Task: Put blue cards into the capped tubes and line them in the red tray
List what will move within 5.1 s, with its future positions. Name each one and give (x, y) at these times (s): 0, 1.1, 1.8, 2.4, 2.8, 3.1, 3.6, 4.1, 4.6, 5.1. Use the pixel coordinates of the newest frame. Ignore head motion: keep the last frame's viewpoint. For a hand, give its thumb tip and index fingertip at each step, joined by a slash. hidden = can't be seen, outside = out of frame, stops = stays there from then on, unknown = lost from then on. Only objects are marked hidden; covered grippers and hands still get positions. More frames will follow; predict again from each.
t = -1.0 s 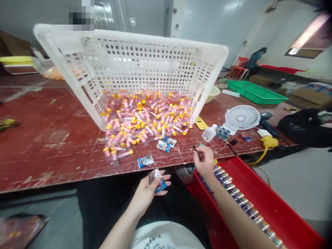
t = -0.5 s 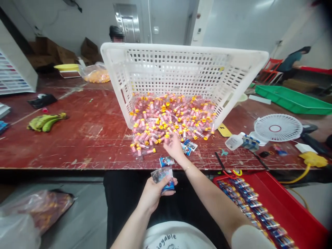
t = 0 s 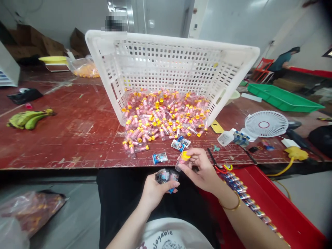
stack of blue cards: (167, 179) (168, 174) (166, 177) (184, 206) (181, 197) (174, 187) (134, 181) (144, 177) (147, 177) (149, 177)
yellow-capped pink tube: (182, 160) (176, 179) (179, 177) (227, 171) hidden hidden hidden hidden hidden hidden
yellow-capped pink tube: (142, 149) (142, 149) (142, 149) (142, 149) (142, 149) (142, 149) (142, 150) (162, 152) (163, 160) (160, 172)
left hand: (180, 182)/(174, 180) (176, 169)/(180, 172) (180, 175)/(181, 174) (193, 202)/(194, 203) (187, 192)/(189, 190) (182, 183)/(182, 182) (142, 172)/(144, 172) (154, 176)/(151, 173) (158, 177)/(154, 175) (159, 173)/(162, 172)
right hand: (183, 166)/(186, 156) (170, 195)/(175, 169) (173, 191)/(178, 168) (231, 168)/(230, 170) unknown

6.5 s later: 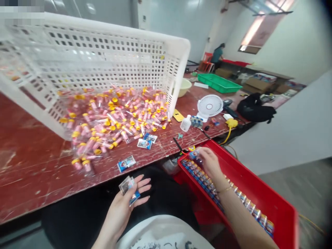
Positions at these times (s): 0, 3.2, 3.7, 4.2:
right hand: (197, 150)/(198, 151) (176, 155)/(179, 150) (151, 150)/(150, 144) (121, 141)/(119, 137)

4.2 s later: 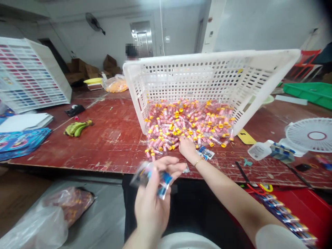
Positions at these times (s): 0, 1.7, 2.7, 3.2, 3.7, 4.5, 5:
stack of blue cards: hidden hidden (186, 170) (184, 171) (201, 193) (203, 192) (201, 185)
yellow-capped pink tube: (181, 140) hidden hidden hidden (316, 191) (221, 174) (216, 192)

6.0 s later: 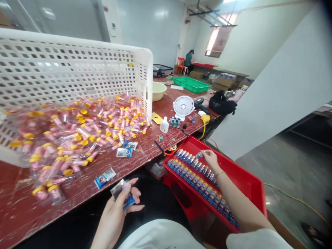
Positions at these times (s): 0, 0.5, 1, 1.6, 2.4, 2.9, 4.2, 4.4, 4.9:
stack of blue cards: (123, 193) (127, 190) (86, 219) (88, 213) (92, 206) (96, 211) (102, 207) (82, 214) (95, 209)
yellow-capped pink tube: (200, 156) (202, 164) hidden hidden hidden hidden hidden hidden hidden
yellow-capped pink tube: hidden hidden (108, 149) (121, 171) (105, 204) (115, 199) hidden hidden hidden
yellow-capped pink tube: hidden hidden hidden hidden hidden hidden hidden (106, 142) (116, 169)
left hand: (132, 185)/(135, 178) (139, 184)/(139, 180) (97, 206)/(108, 203) (103, 206)/(104, 203) (105, 194)/(118, 190) (114, 200)/(120, 197) (109, 196)/(119, 190) (94, 203)/(103, 197) (110, 203)/(111, 201)
right hand: (200, 149)/(200, 152) (200, 156)/(201, 156) (114, 156)/(109, 157) (112, 174)/(114, 168) (100, 241)/(102, 193) (110, 225)/(112, 191) (128, 155)/(127, 154) (101, 146)/(102, 145) (115, 176)/(117, 162)

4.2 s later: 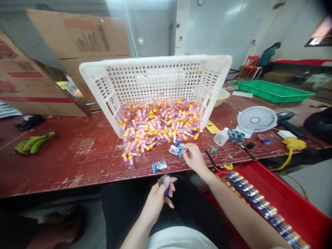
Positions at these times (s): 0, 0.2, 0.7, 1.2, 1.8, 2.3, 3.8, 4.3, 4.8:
stack of blue cards: (165, 184) (153, 181) (161, 183) (165, 184) (164, 184) (167, 180) (172, 182) (172, 182) (191, 186)
yellow-capped pink tube: hidden (168, 134) (181, 160) (179, 163) (177, 172) (175, 184) (184, 182) (186, 182) (288, 212)
left hand: (172, 179)/(176, 178) (162, 178)/(164, 176) (173, 185)/(171, 184) (180, 190)/(175, 187) (179, 189)/(176, 185) (177, 174)/(184, 179) (184, 180)/(186, 179) (187, 183)/(187, 180) (204, 188)/(200, 180)
right hand: (184, 151)/(183, 150) (164, 136)/(165, 135) (181, 166)/(181, 154) (179, 170)/(184, 160) (177, 174)/(179, 166) (172, 203)/(177, 173) (178, 198)/(183, 175) (183, 195)/(186, 177) (289, 197)/(288, 200)

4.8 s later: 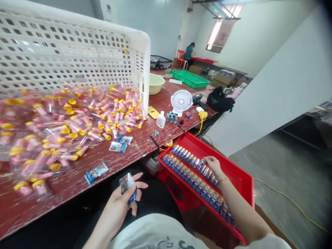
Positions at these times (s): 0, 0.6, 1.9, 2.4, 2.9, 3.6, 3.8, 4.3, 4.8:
stack of blue cards: (128, 187) (113, 190) (69, 212) (69, 208) (71, 196) (89, 195) (116, 185) (125, 180) (106, 193)
yellow-capped pink tube: hidden hidden (82, 186) (89, 188) (96, 191) (110, 186) (142, 171) (205, 170) hidden
left hand: (139, 183)/(140, 174) (122, 184)/(125, 181) (94, 202)/(96, 195) (88, 193)/(101, 187) (88, 187)/(104, 181) (111, 186)/(116, 180) (125, 177)/(132, 177) (132, 175)/(134, 175) (115, 183)/(122, 182)
right hand: (202, 154)/(202, 156) (170, 150)/(171, 147) (84, 185)/(85, 171) (89, 184)/(97, 172) (98, 210)/(95, 179) (106, 200)/(109, 180) (153, 161)/(153, 160) (205, 159)/(206, 160) (138, 137)/(137, 136)

